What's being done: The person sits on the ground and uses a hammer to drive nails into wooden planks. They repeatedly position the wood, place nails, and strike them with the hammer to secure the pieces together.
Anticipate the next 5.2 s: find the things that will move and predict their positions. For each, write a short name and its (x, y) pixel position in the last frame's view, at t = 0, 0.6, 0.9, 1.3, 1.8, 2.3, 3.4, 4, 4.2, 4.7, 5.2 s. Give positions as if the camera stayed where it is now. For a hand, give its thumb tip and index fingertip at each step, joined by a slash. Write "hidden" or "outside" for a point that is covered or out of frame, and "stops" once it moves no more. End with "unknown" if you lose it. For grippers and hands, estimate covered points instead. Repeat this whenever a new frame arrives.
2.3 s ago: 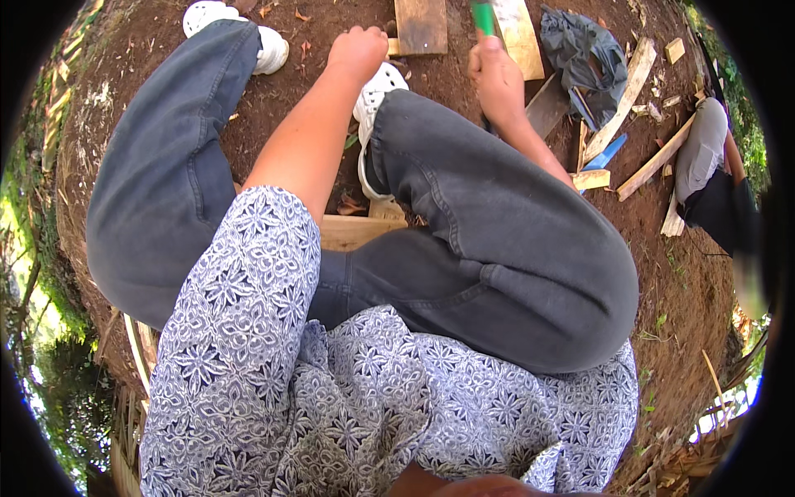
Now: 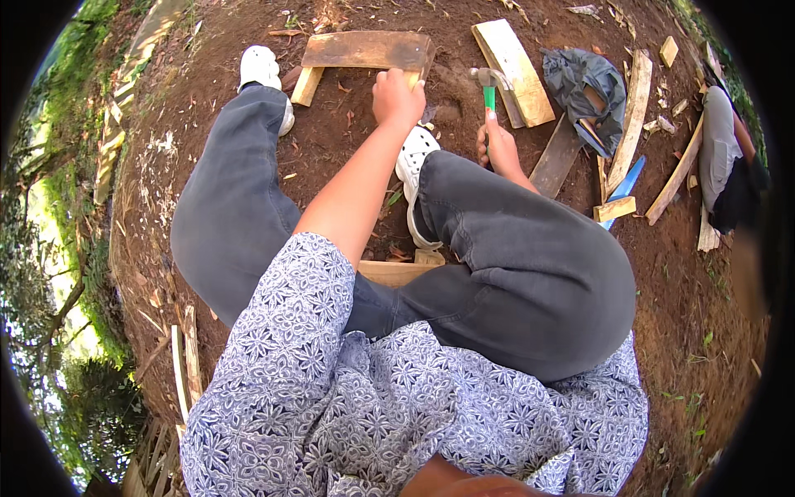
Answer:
claw hammer with green and black handle: (489, 104) (469, 84) (471, 79) (473, 82) (481, 85) hidden hidden (592, 172) (561, 187) (548, 187) (548, 187)
wooden frame of a dark plank with two legs: (368, 52) (380, 48) (382, 50) stops
left hand: (423, 85)/(403, 78) (333, 103)/(317, 101) (345, 111)/(329, 109) (351, 111)/(335, 111) (344, 105)/(329, 110) (575, 238)/(602, 209) (332, 341)/(331, 345) (279, 233)/(280, 243) (265, 215)/(272, 212) (157, 214)/(148, 201) (161, 215)/(156, 204)
right hand: (489, 112)/(482, 140) (440, 102)/(467, 106) (445, 100)/(469, 103) (447, 100)/(470, 104) (458, 96)/(478, 106) (521, 144)/(515, 154) (515, 209)/(518, 220) (576, 159)/(573, 171) (543, 188)/(547, 196) (594, 103)/(591, 98) (569, 95)/(579, 91)

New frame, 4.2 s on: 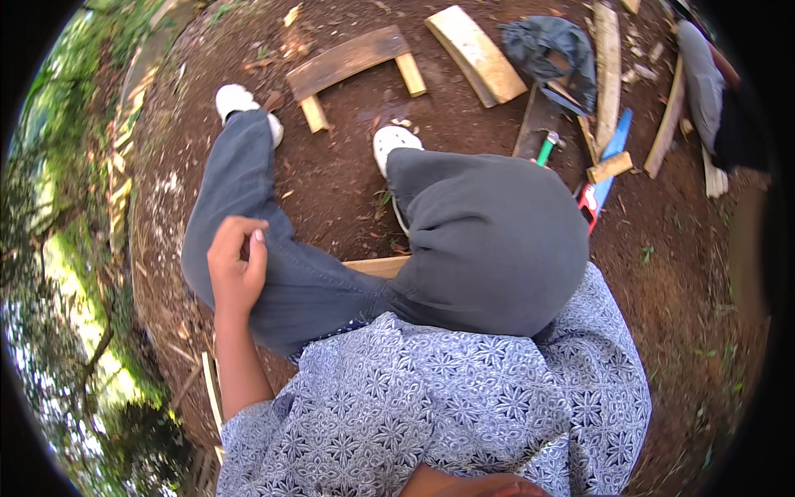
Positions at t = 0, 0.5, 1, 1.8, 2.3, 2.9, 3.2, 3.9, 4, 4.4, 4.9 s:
claw hammer with green and black handle: (544, 154) (527, 156) stops
wooden frame of a dark plank with two legs: (349, 62) (349, 62) (349, 62) (337, 67) (357, 87) (356, 127) (355, 133) (357, 133) (353, 123) (342, 77) (344, 83)
dark gray plastic bag: (549, 53) (541, 43) (544, 48) (538, 46) (550, 52) (539, 45) (532, 47) (534, 47) (530, 45) (503, 41) (503, 41)
left hand: (251, 232)/(257, 228) (163, 249)/(154, 239) (167, 249)/(161, 241) (298, 106)/(281, 71) (305, 124)/(286, 93) (302, 161)/(284, 117) (299, 168)/(290, 136) (299, 169)/(291, 134) (294, 157)/(288, 124) (301, 103)/(285, 88) (307, 113)/(292, 107)
right hand: (528, 160)/(535, 167) (557, 63)/(554, 59) (534, 62)/(544, 56) (535, 59)/(546, 60) (536, 67)/(550, 66) (548, 54)/(559, 66) (549, 57)/(556, 69) (553, 64)/(560, 70) (551, 62)/(558, 68) (577, 71)/(575, 70) (542, 43)/(538, 41)

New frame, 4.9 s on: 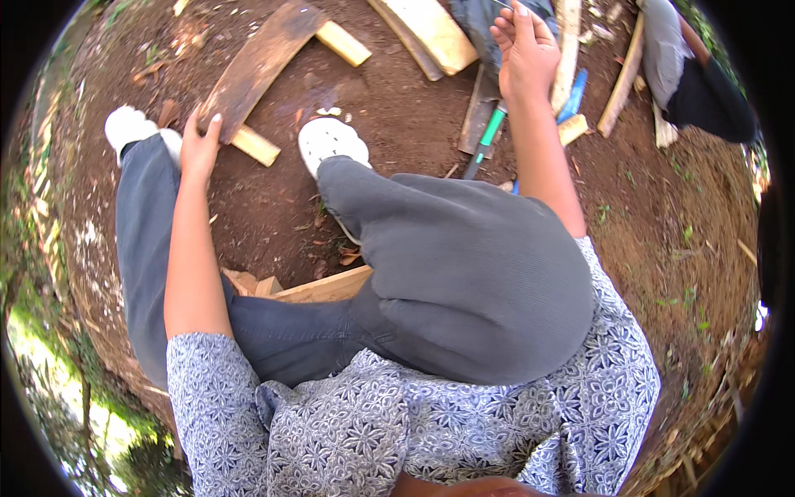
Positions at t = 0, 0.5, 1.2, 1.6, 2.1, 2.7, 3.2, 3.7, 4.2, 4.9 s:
wooden frame of a dark plank with two legs: (261, 70) (245, 82) stops
dark gray plastic bag: (487, 22) (480, 22) (521, 44) (501, 23) (509, 42) (494, 33) (504, 36) (498, 38) (507, 42) (529, 34)
left hand: (220, 115)/(202, 108) (183, 149)/(174, 132) (494, 33)/(474, 18) (474, 13)/outside (476, 22)/(455, 1) (220, 152)/(221, 132) (198, 202)/(200, 181) (217, 210)/(218, 189) (219, 210)/(219, 192) (321, 124)/(324, 102)
right hand: (523, 15)/(516, 11) (493, 33)/(496, 29) (570, 47)/(574, 43) (506, 20)/(504, 14) (537, 18)/(523, 9) (529, 27)/(533, 30) (540, 31)/(544, 40) (534, 33)/(534, 36) (536, 26)/(538, 29) (516, 52)/(507, 46)

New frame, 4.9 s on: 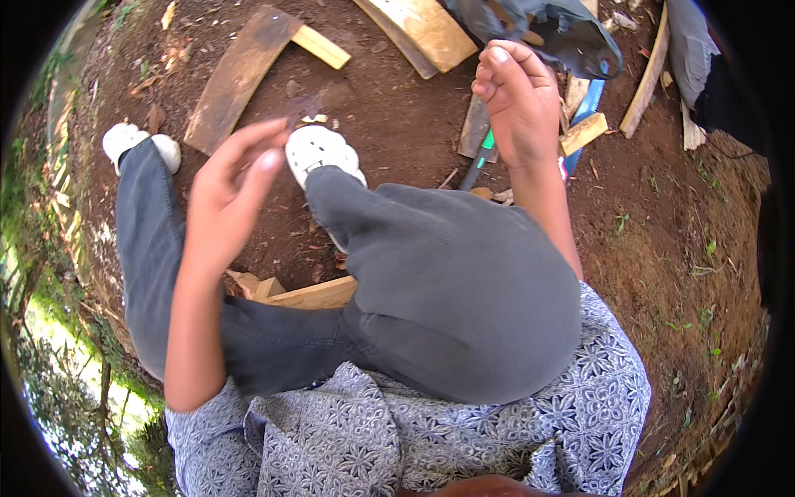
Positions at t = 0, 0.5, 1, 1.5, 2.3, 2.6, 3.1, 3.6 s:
claw hammer with green and black handle: (483, 153) (483, 153) (483, 153) (483, 153) (506, 126) (503, 124) (500, 124) (497, 137)
left hand: (274, 154)/(281, 126) (208, 133)/(207, 120) (271, 156)/(264, 145) (273, 156)/(269, 149) (212, 145)/(206, 136) stops
right hand: (506, 46)/(498, 39) (379, 69)/(381, 68) (337, 123)/(340, 118) (385, 105)/(389, 102) (501, 124)/(514, 128) (496, 122)/(516, 125) (491, 123)/(511, 128) (494, 125)/(501, 122)

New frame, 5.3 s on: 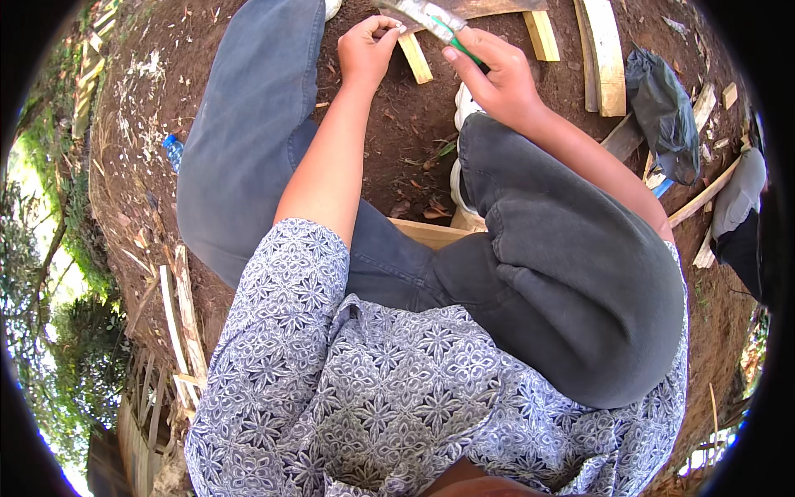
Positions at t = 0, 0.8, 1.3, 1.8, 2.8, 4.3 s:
claw hammer with green and black handle: (467, 52) (458, 54) (471, 65) (656, 69) (452, 104) (410, 125)
left hand: (399, 29)/(395, 25) (401, 31)/(397, 25) (405, 29)/(399, 23) outside outside outside
right hand: (450, 55)/(439, 21) (447, 55)/(438, 27) (462, 67)/(458, 48) (645, 62)/(638, 60) (442, 68)/(439, 73) (422, 88)/(428, 77)

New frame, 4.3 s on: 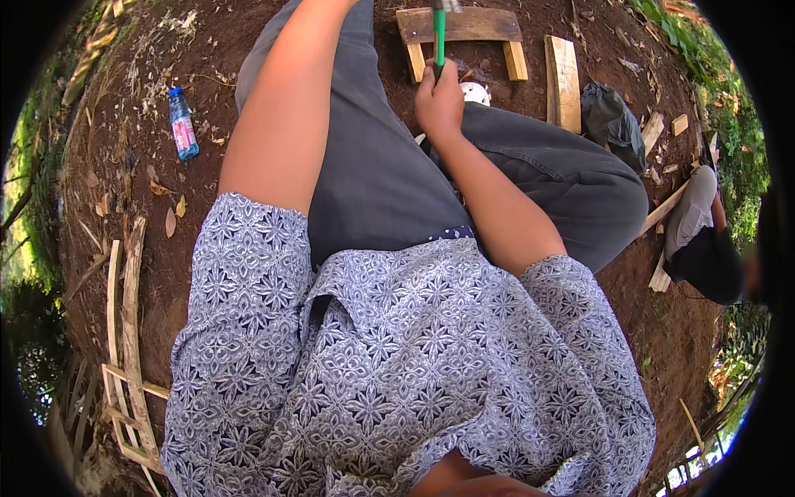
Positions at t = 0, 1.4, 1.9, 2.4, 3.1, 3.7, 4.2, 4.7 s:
claw hammer with green and black handle: (439, 60) (669, 128) (672, 136) (624, 117) (539, 112) (532, 103) (523, 104) (621, 132)
wooden frame of a dark plank with two legs: (460, 25) (461, 27) (470, 3) (498, 24) (483, 24) (475, 14) (478, 16) outside
left hand: outside (431, 82)/(398, 72) (414, 27)/(388, 26) (464, 26)/outside outside/(438, 5) outside/(431, 1) outside/(441, 3) outside
right hand: (431, 72)/(435, 67) (665, 118)/(648, 99) (676, 129)/(652, 103) (627, 100)/(607, 84) (542, 104)/(521, 100) (533, 97)/(513, 95) (526, 95)/(505, 92) (632, 123)/(611, 108)

